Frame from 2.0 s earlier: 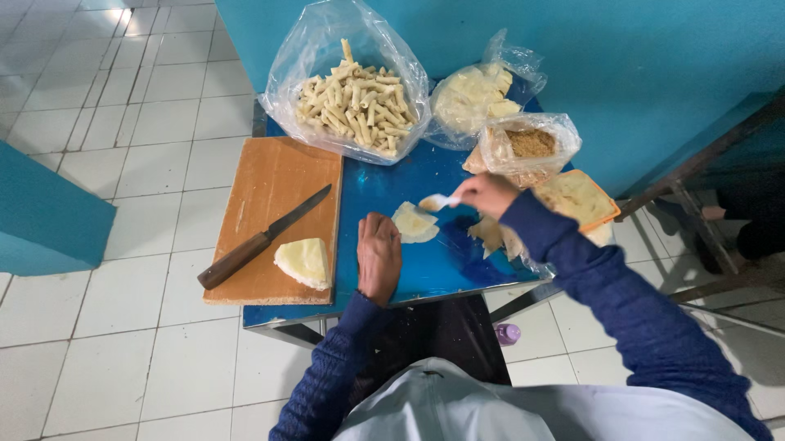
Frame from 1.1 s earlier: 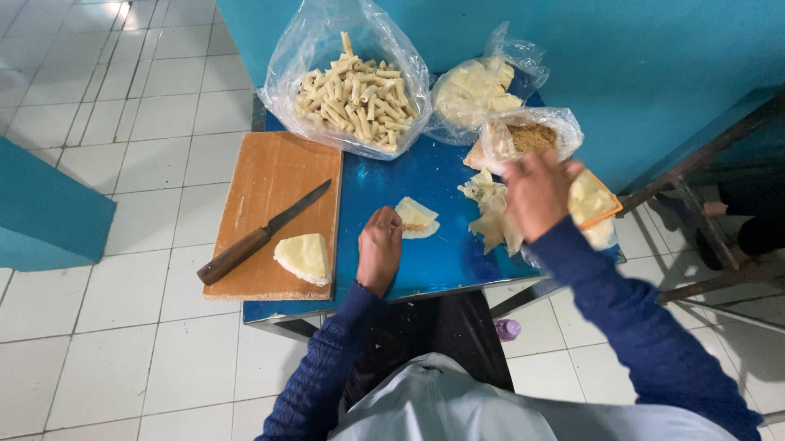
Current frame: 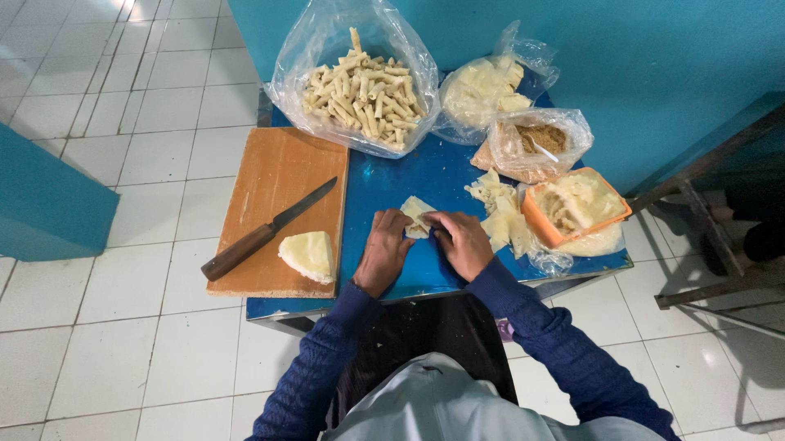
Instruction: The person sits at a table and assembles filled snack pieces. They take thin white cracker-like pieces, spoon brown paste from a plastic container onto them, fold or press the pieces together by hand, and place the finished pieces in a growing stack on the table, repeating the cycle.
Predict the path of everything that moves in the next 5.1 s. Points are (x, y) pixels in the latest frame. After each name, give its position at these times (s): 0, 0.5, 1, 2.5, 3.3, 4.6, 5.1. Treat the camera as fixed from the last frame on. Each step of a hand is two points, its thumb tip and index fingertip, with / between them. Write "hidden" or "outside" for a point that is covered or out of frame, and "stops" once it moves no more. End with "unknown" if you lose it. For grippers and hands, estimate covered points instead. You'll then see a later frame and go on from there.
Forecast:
thin pastry wrapper with brown filling: (417, 224) (417, 220) (415, 225) (410, 209) (429, 188) (450, 242) (453, 246)
left hand: (411, 242)/(412, 221) (410, 227)/(412, 224) (408, 225)/(411, 222) (400, 220)/(394, 206) (401, 217)/(398, 204) (444, 241)/(443, 232) (443, 244)/(440, 235)
right hand: (434, 231)/(427, 214) (426, 216)/(428, 213) (422, 228)/(422, 220) (427, 212)/(415, 189) (436, 193)/(430, 172) (551, 238)/(553, 221) (522, 249)/(510, 235)

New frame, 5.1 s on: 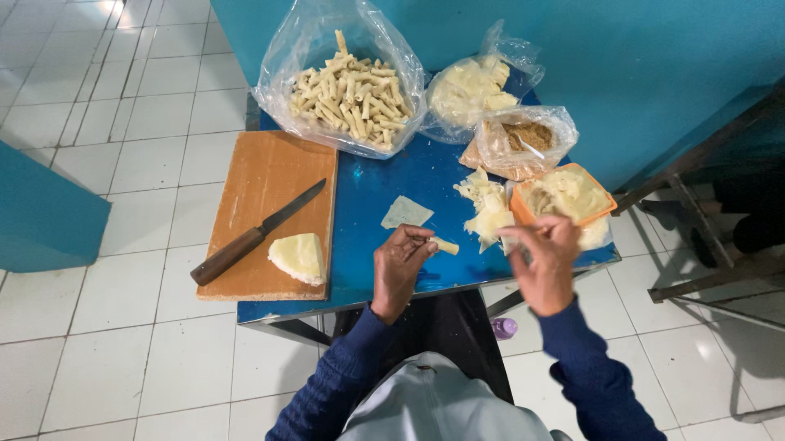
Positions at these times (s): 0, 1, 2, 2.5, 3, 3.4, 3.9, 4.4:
white plastic spoon: (531, 148) (531, 148) (531, 148) (534, 146) (536, 144) (537, 143) (546, 136) (437, 241)
thin pastry wrapper with brown filling: (407, 213) (407, 213) (407, 213) (407, 213) (413, 214) (426, 238) (415, 254) (414, 260)
left hand: (434, 243)/(431, 234) (438, 260)/(434, 250) (425, 255)/(422, 256) (389, 223)/(374, 213) (398, 211)/(393, 206) (415, 231)/(406, 222) (394, 260)/(385, 246) (394, 265)/(383, 247)
right hand: (513, 246)/(501, 232) (447, 268)/(448, 247) (443, 271)/(441, 239) (428, 88)/(429, 53) (529, 150)/(538, 147) (559, 141)/(548, 145) (576, 140)/(568, 138) (467, 239)/(460, 235)

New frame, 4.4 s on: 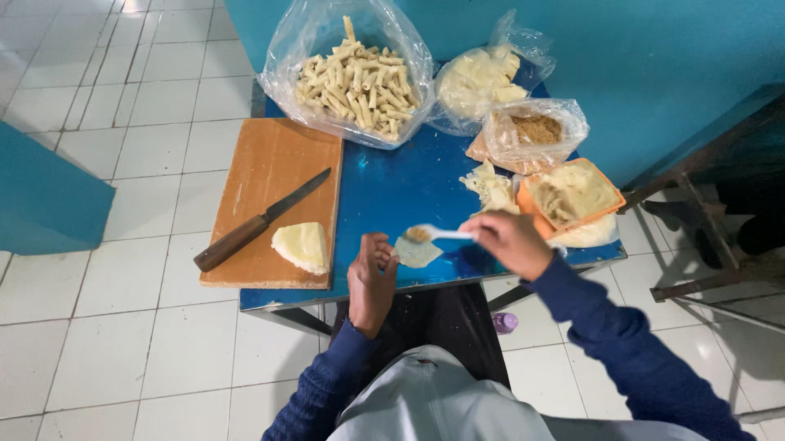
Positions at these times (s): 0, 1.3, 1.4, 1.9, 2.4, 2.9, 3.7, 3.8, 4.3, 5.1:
white plastic spoon: (440, 234) (538, 137) stops
left hand: (397, 256)/(386, 239) (409, 269)/(404, 244) (411, 271)/(404, 244) (422, 274)/(420, 241) (419, 275)/(411, 246) (406, 245)/(406, 244) (413, 251)/(408, 245) (411, 255)/(407, 244) (409, 249)/(406, 243) (409, 248)/(406, 237)
right hand: (471, 233)/(464, 228) (472, 231)/(458, 222) (447, 256)/(446, 245) (440, 247)/(443, 241) (429, 260)/(427, 254) (422, 243)/(423, 241) (414, 255)/(421, 248) (416, 252)/(421, 245) (416, 255)/(418, 243) (418, 247)/(422, 239)

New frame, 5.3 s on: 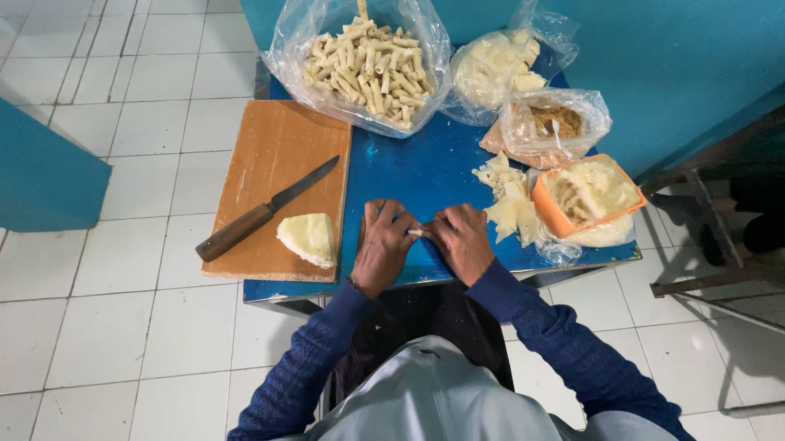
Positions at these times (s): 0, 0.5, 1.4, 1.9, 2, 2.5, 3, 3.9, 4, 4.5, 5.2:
thin pastry wrapper with brown filling: (418, 232) (420, 221) (421, 237) (407, 201) (394, 104) hidden hidden hidden hidden hidden hidden
wedge-shaped stack of pastry wrappers: (308, 238) (308, 238) (308, 238) (308, 238) (308, 238) (306, 231) (337, 238) (404, 225) (402, 226) (403, 242) (393, 240)
thin pale pastry wrapper: hidden hidden hidden hidden hidden hidden hidden hidden hidden (421, 220) (423, 189)
left hand: (416, 237)/(415, 225) (415, 222)/(415, 220) (417, 237)/(421, 230) (395, 252)/(373, 234) (354, 247)/(342, 233) (292, 237)/(286, 229) (321, 234)/(311, 224) (391, 233)/(396, 225) (389, 232)/(395, 229) (400, 234)/(391, 227) (370, 239)/(374, 231)
right hand: (425, 233)/(424, 225) (437, 232)/(425, 216) (437, 241)/(433, 227) (413, 189)/(412, 182) (401, 121)/(393, 95) (306, 249)/(315, 226) (337, 235)/(340, 200) (405, 237)/(412, 220) (412, 230)/(416, 221) (439, 215)/(431, 217) (435, 206)/(426, 190)

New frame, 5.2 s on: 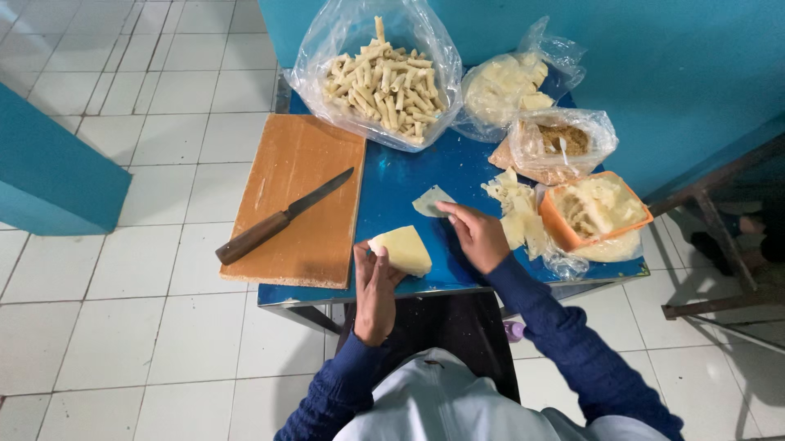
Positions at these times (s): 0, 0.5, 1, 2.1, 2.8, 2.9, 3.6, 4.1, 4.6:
wedge-shaped stack of pastry wrappers: (402, 250) (414, 252) (407, 261) (411, 249) (416, 258) (414, 259) (401, 260) (411, 257) (409, 264)
thin pale pastry wrapper: hidden (417, 243) (457, 204) (438, 208) stops
thin pale pastry wrapper: hidden hidden hidden hidden (430, 252) (434, 247) (430, 220) (438, 215) (438, 215)
thin pale pastry wrapper: hidden hidden hidden hidden hidden hidden hidden (418, 248) (433, 241)
left hand: (380, 249)/(383, 242) (402, 248)/(400, 244) (386, 249)/(391, 250) (379, 243)/(395, 245) (409, 251)/(399, 244) (404, 251)/(397, 245) (387, 253)/(383, 249) (405, 247)/(394, 248) (402, 249)/(396, 249)
right hand: (444, 219)/(436, 203) (427, 244)/(427, 240) (470, 198)/(464, 195) (416, 250)/(418, 242) (446, 238)/(444, 238) (453, 233)/(447, 229) (437, 234)/(437, 229) (426, 256)/(424, 241) (451, 238)/(447, 237)

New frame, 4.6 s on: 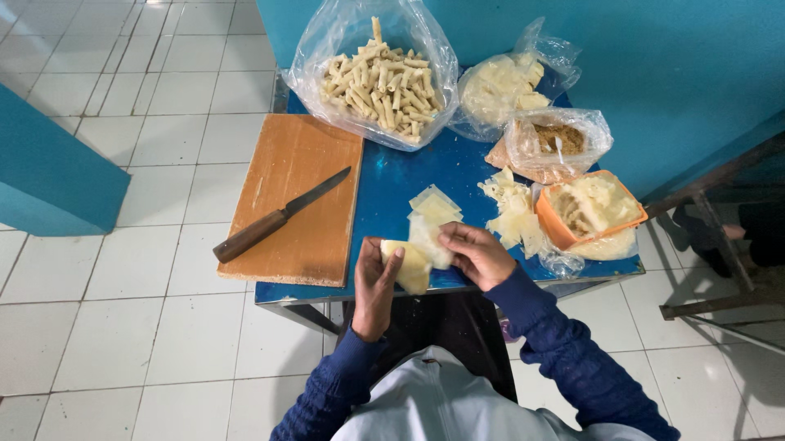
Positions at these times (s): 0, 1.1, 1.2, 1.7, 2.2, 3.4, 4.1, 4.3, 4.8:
wedge-shaped stack of pastry wrappers: (406, 263) (401, 245) (407, 243) (410, 253) (406, 253) (408, 244) (410, 259) (411, 262) (387, 259)
thin pale pastry wrapper: (430, 240) (434, 224) stops
thin pale pastry wrapper: hidden hidden hidden (417, 244) (439, 235) hidden (433, 235) stops
thin pale pastry wrapper: hidden hidden hidden hidden hidden hidden (417, 254) (427, 256) (458, 211)
left hand: (399, 248)/(393, 248) (369, 245)/(378, 237) (372, 244)/(386, 236) (413, 252)/(396, 235) (401, 254)/(384, 244) (393, 255)/(390, 240) (412, 258)/(399, 244) (408, 257)/(397, 245) (379, 259)/(372, 250)
right hand: (448, 237)/(444, 237) (428, 248)/(431, 233) (412, 261)/(417, 240) (426, 250)/(424, 246) (459, 231)/(457, 231) (414, 262)/(418, 246) (424, 259)/(426, 262) (442, 248)/(442, 248) (467, 223)/(466, 219)

